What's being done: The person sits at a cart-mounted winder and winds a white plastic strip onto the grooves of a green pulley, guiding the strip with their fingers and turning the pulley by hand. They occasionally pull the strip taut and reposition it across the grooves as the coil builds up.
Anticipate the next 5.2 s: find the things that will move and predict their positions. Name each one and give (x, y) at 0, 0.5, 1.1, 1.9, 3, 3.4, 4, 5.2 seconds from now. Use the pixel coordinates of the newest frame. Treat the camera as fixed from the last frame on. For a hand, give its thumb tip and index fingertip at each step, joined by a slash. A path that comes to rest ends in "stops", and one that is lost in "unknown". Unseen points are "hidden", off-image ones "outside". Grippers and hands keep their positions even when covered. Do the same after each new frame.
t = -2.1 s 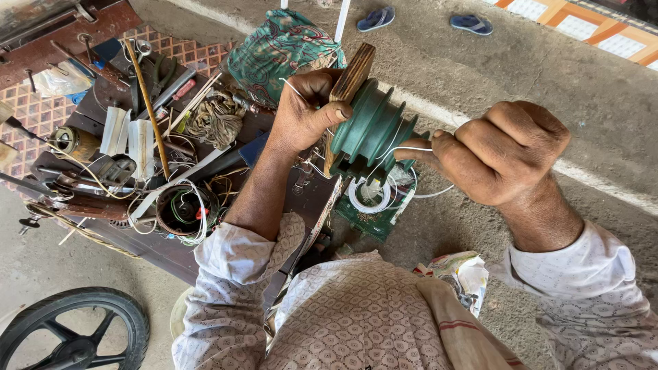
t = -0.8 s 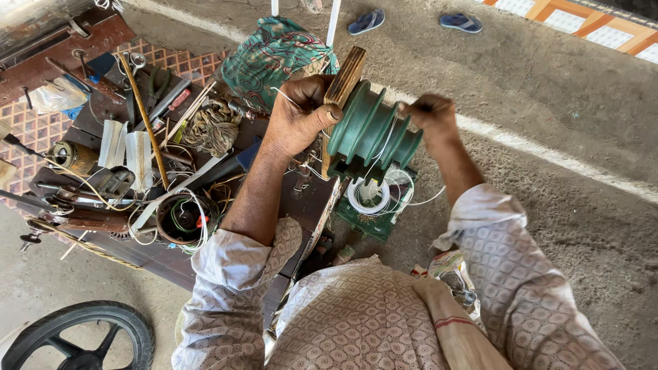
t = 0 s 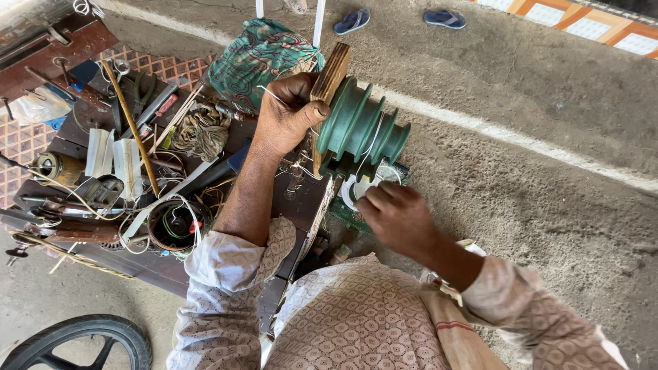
left hand: (326, 111)/(304, 115) (329, 114)/(305, 117) (323, 116)/(302, 115) (324, 119)/(296, 115) (315, 120)/(300, 116) (322, 118)/(302, 117) (315, 119)/(300, 116) (315, 116)/(305, 114)
right hand: (360, 202)/(369, 209) (394, 98)/(403, 108) (365, 185)/(376, 194) (346, 199)/(355, 214) (352, 205)/(357, 206) (388, 119)/(391, 126) (356, 165)/(389, 165) (371, 155)/(367, 151)

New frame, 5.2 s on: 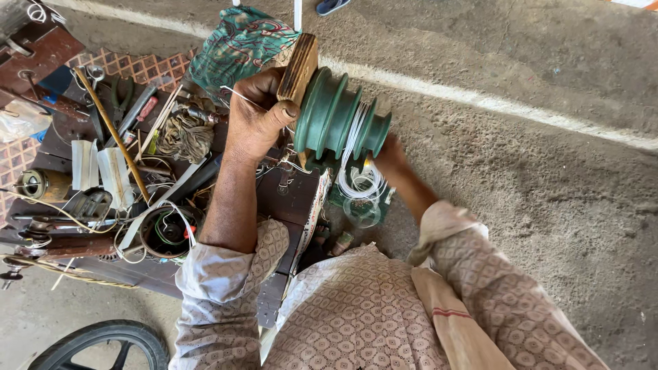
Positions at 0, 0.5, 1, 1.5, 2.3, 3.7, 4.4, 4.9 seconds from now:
white plastic strip: (354, 132) (351, 132) (356, 132) (354, 131) (353, 133) (348, 135) (348, 134) (345, 154)
right hand: (362, 143)/(358, 139) (366, 131)/(398, 119) (335, 192)/(341, 199) (372, 79)/(386, 92) (374, 79)/(395, 83) (338, 212)/(340, 208) (353, 162)/(357, 173) (360, 149)/(365, 138)

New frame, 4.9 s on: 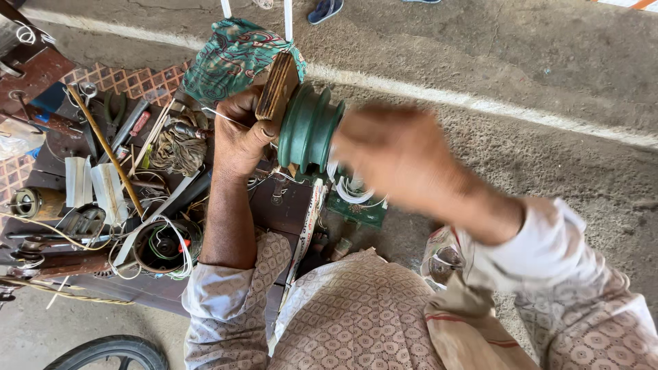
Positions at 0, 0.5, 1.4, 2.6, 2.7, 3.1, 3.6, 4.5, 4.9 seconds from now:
white plastic strip: (333, 164) (342, 147) (340, 146) (340, 140) (342, 145) (342, 145) (338, 146) (344, 140) (337, 147)
right hand: (348, 159)/(352, 149) (340, 191)/(343, 201) (335, 211)/(336, 204) (350, 98)/(375, 90) (361, 96)/(374, 103) (327, 214)/(332, 219) (362, 110)/(372, 114) (358, 139)/(356, 139) (331, 220)/(341, 221)

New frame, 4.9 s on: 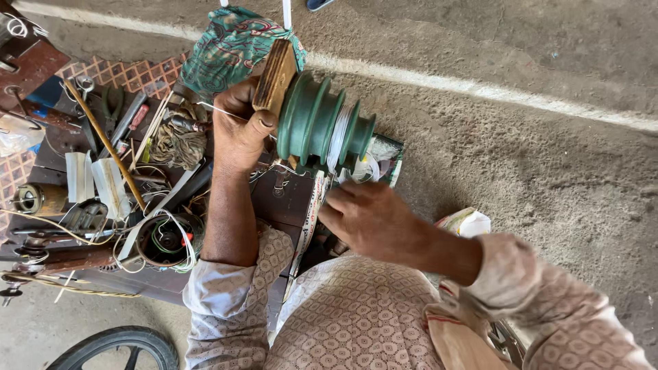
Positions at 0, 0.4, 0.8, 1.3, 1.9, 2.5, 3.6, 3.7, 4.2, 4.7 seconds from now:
white plastic strip: (338, 138) (344, 134) (339, 137) (343, 133) (341, 135) (338, 136) (338, 159) (345, 130) (352, 133) (354, 132)
left hand: (272, 120)/(264, 115) (279, 119)/(264, 118) (272, 117)/(264, 118) (276, 120)/(263, 119) (272, 121)/(264, 118) (272, 117)/(263, 116) (279, 118)/(267, 117) (281, 117)/(268, 115) (244, 109)/(178, 59) (356, 75)/(331, 46)
right hand: (334, 213)/(343, 213) (365, 114)/(364, 113) (320, 236)/(334, 233) (357, 143)/(361, 151) (365, 84)/(385, 82) (337, 194)/(344, 192) (353, 149)/(366, 146) (357, 83)/(381, 70) (334, 202)/(340, 209) (375, 73)/(387, 79)

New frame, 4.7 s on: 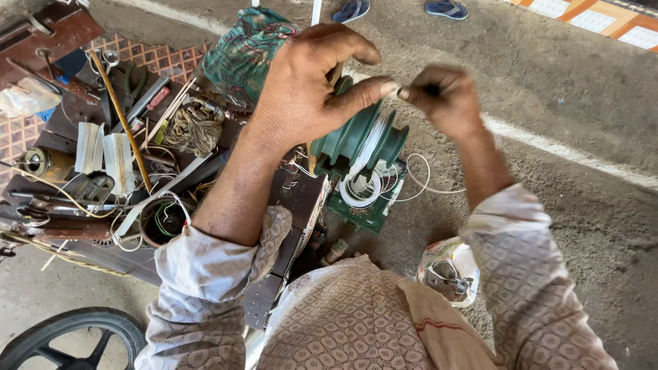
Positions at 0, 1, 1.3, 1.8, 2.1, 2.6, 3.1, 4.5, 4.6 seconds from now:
left hand: (393, 87)/(373, 57) (389, 77)/(368, 66) (387, 72)/(366, 68) (388, 74)/(366, 70) (385, 69)/(366, 67) (386, 70)/(366, 67) (384, 65)/(362, 66) (382, 72)/(365, 64) (384, 71)/(367, 65)
right hand: (399, 90)/(409, 98) (368, 156)/(375, 142) (333, 227)/(343, 222) (371, 156)/(372, 155) (332, 234)/(344, 237) (380, 113)/(386, 117) (344, 212)/(355, 213) (389, 130)/(386, 132) (366, 162)/(367, 163)

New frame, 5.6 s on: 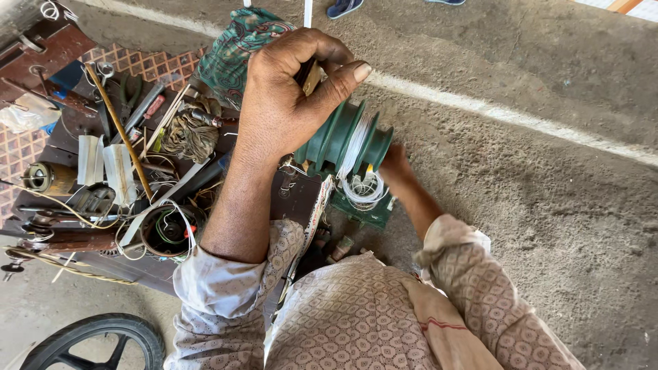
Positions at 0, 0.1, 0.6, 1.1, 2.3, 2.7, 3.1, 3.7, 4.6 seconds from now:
white plastic strip: (356, 143) (354, 143) (350, 145) (355, 141) (356, 142) (350, 145) (346, 142) (352, 167) (361, 140)
left hand: (362, 72)/(345, 67) (362, 71)/(345, 65) (355, 68)/(341, 63) (329, 62)/(317, 43) (366, 162)/(354, 150) (333, 174)/(350, 165) (332, 170)/(344, 177) (341, 170)/(353, 181) (328, 173)/(338, 180)
right hand: (366, 147)/(364, 151) (357, 171)/(358, 172) (337, 211)/(351, 211) (375, 128)/(378, 128) (362, 141)/(362, 140) (372, 135)/(380, 145) (354, 164)/(353, 169) (344, 155)/(370, 141) (367, 96)/(373, 105)

